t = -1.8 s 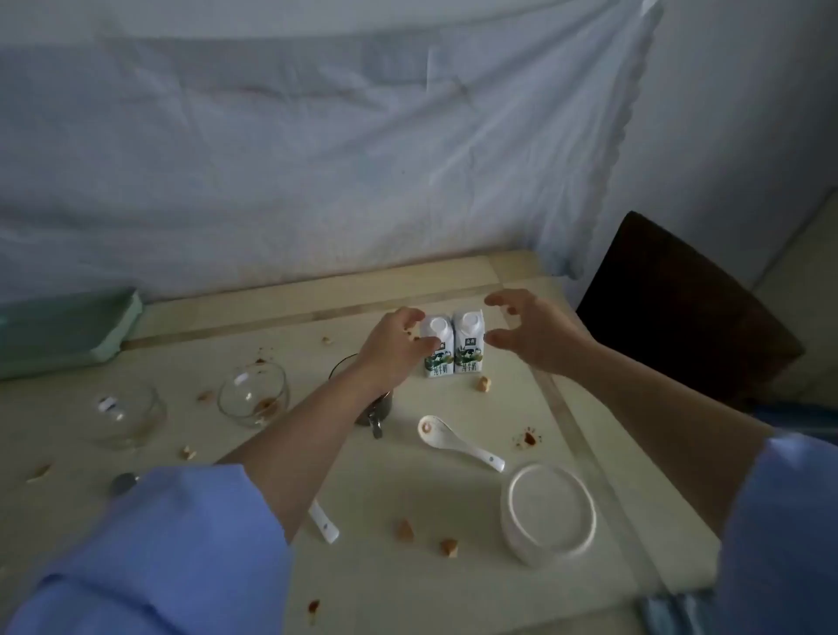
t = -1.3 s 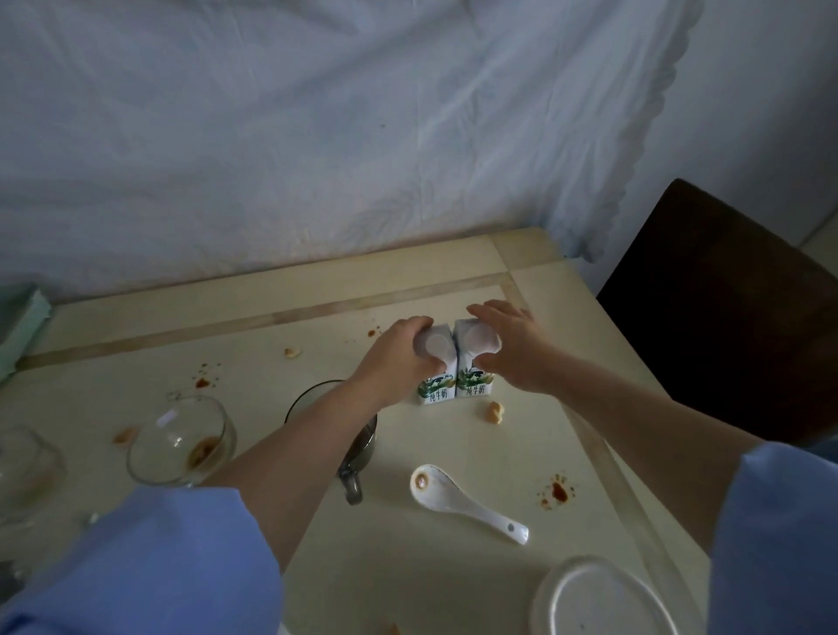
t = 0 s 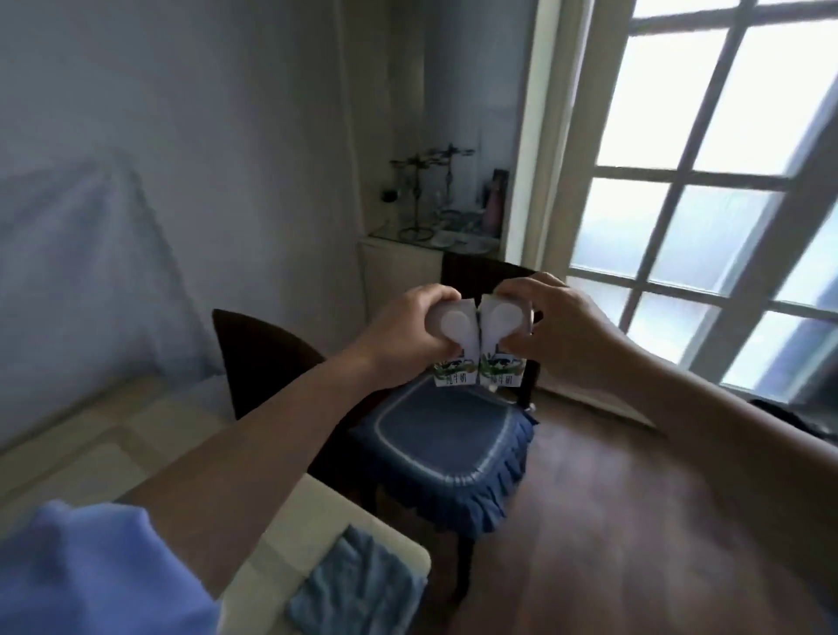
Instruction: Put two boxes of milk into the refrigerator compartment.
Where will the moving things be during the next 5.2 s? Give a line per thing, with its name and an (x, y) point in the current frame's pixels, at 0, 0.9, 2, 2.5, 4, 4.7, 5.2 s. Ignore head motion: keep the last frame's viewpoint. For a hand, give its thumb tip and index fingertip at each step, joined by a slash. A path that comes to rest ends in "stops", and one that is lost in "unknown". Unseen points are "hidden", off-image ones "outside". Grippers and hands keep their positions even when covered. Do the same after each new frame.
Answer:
small white milk carton: (454, 343) outside outside outside outside outside outside
small white milk carton: (503, 340) outside outside outside outside outside outside
left hand: (463, 344)/(464, 299) outside outside outside outside outside outside
right hand: (500, 341)/(489, 286) outside outside outside outside outside outside

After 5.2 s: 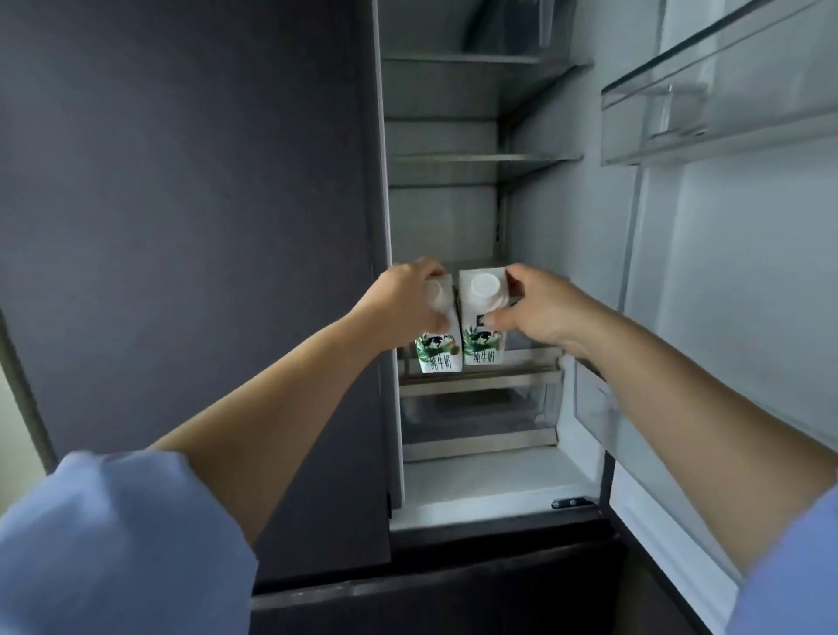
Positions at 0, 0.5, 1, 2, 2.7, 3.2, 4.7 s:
small white milk carton: (437, 327) (468, 245) (464, 242) (462, 244) (472, 241) (472, 241) hidden
small white milk carton: (483, 317) (500, 243) (487, 240) (483, 244) (491, 242) (491, 242) hidden
dark refrigerator door: (740, 288) (740, 288) (740, 288) (740, 288) (740, 288) (740, 288) (642, 204)
left hand: (447, 326)/(445, 276) (475, 241)/(473, 208) (463, 241)/(459, 212) (459, 251)/(444, 229) (471, 232)/(461, 203) (726, 223)/(749, 180) (538, 240)/(548, 86)
right hand: (480, 324)/(486, 284) (498, 246)/(496, 226) (488, 234)/(482, 222) (485, 236)/(498, 227) (491, 200)/(504, 196) (791, 133)/(786, 118) (591, 125)/(569, 67)

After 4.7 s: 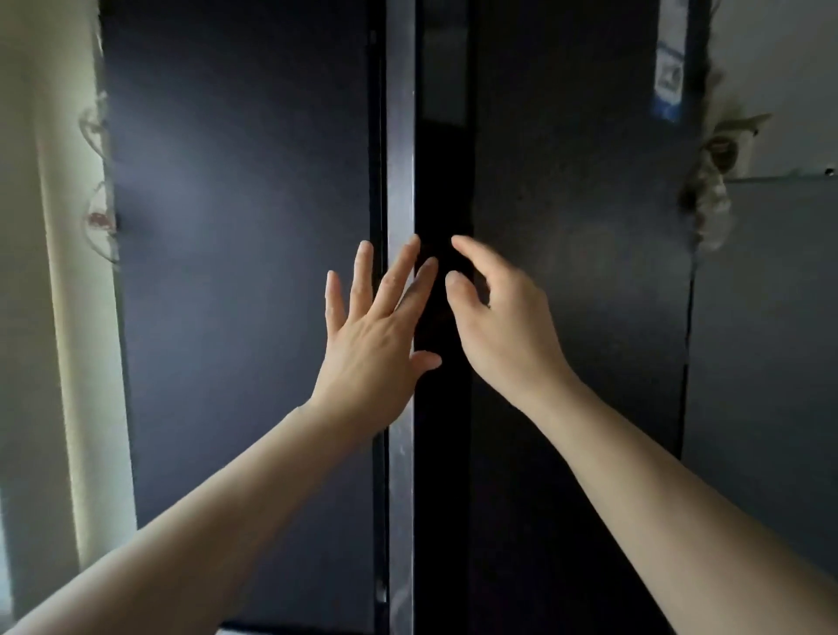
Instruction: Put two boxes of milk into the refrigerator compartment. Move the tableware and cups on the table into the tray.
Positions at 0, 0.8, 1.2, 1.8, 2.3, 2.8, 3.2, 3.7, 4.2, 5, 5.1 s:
dark refrigerator door: (550, 314) (473, 310) (408, 351) hidden hidden hidden hidden hidden hidden hidden hidden
left hand: (442, 340)/(428, 239) (391, 311)/(388, 258) (269, 363)/(263, 331) unknown
right hand: (455, 265)/(453, 223) (382, 298)/(386, 270) (289, 329)/(280, 313) unknown

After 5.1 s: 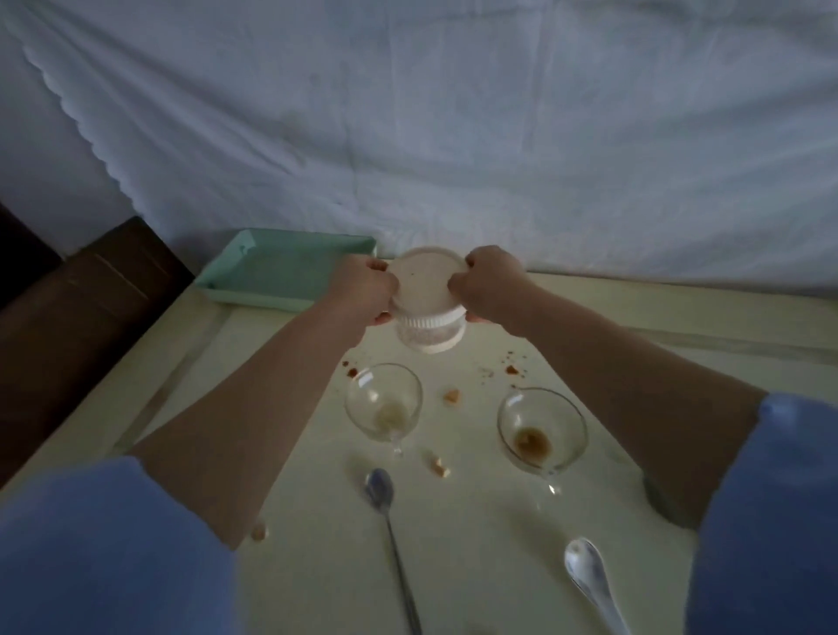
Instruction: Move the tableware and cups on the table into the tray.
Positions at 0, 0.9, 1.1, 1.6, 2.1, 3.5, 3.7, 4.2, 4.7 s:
white lidded plastic jar: (428, 297) (395, 260) stops
long metal spoon: (392, 539) (392, 539) (392, 539) (392, 539) (393, 538) (379, 431) (382, 431) (390, 432) (390, 432)
white ceramic soup spoon: (594, 581) (594, 581) (594, 581) (594, 581) (609, 611) (541, 450) (542, 453) stops
left hand: (394, 283)/(403, 271) (376, 264)/(373, 245) (380, 274)/(379, 255) (421, 507)/(425, 502) (401, 568)/(398, 563) (396, 424)/(393, 434) (413, 412)/(414, 411) (767, 548)/(780, 543) (798, 589)/(816, 592)
right hand: (460, 278)/(458, 279) (414, 276)/(416, 254) (419, 277)/(412, 265) (498, 441)/(486, 436) (606, 609)/(602, 617) (544, 447)/(560, 465) (552, 446)/(572, 474) outside/(825, 577) outside

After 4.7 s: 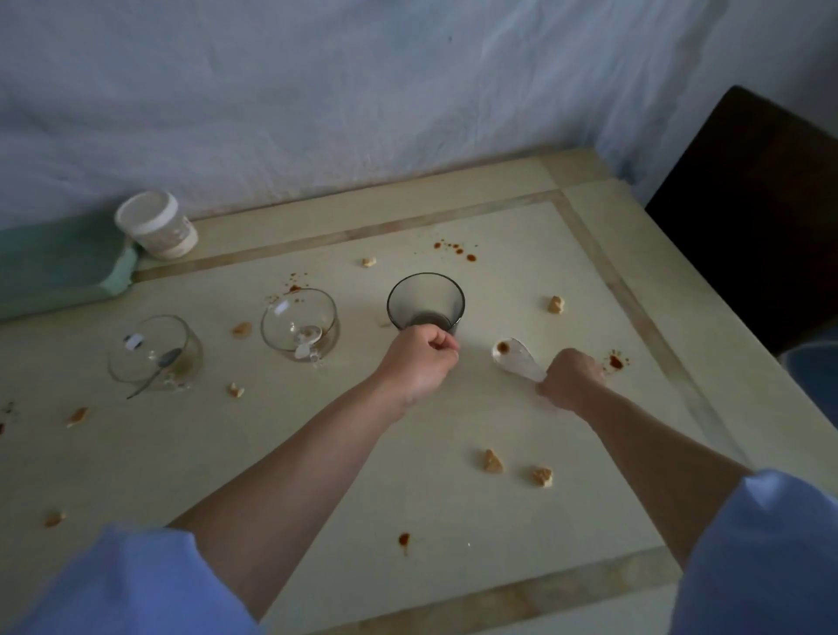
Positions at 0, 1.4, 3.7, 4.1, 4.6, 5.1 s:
long metal spoon: (155, 373) (155, 373) outside stops
white ceramic soup spoon: (305, 343) (305, 343) (21, 259) stops
white ceramic soup spoon: (526, 365) (429, 313) stops
clear glass cup: (155, 354) (155, 354) outside stops
clear glass cup: (300, 325) (300, 325) (21, 246) stops
left hand: (452, 351)/(463, 348) (250, 400)/(248, 401) outside outside (315, 314)/(322, 317) (391, 318)/(402, 311)
right hand: (547, 385)/(556, 381) (326, 374)/(330, 379) (28, 270)/(32, 276) (28, 274)/(36, 286) (347, 319)/(340, 318) (438, 349)/(438, 360)

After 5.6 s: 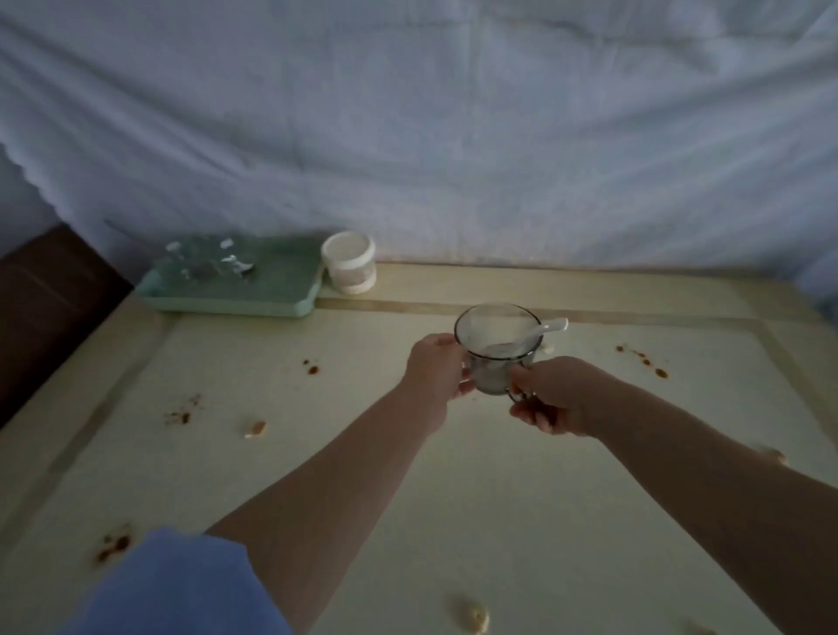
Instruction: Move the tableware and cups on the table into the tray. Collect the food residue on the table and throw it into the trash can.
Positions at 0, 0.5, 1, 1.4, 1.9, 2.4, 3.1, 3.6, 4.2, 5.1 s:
white ceramic soup spoon: (524, 338) (289, 249) (299, 252) (305, 248) (305, 248) (305, 248) (305, 248) (305, 248) (305, 248) hidden
smoky grey glass mug: (498, 347) (277, 250) (287, 256) (292, 253) (292, 253) (292, 253) (292, 253) (292, 253) (292, 253) hidden
bread crumb piece: (414, 385) (414, 385) (414, 385) (414, 385) (414, 385) (414, 385) (414, 385) (454, 381) (507, 376) hidden
left hand: (465, 356)/(473, 340) (226, 269)/(232, 257) (224, 299)/(231, 292) (240, 337)/(249, 334) (270, 429)/(267, 424) (249, 530)/(230, 525) (368, 431)/(373, 436) (426, 377)/(409, 378) (509, 371)/(507, 370) (555, 351)/(533, 347)
right hand: (511, 372)/(515, 392) (278, 268)/(271, 275) (284, 271)/(276, 277) (283, 290)/(276, 288) (306, 385)/(296, 384) (376, 463)/(365, 464) (408, 443)/(406, 429) (495, 420)/(482, 421) (562, 425)/(563, 419) (635, 419)/(636, 416)

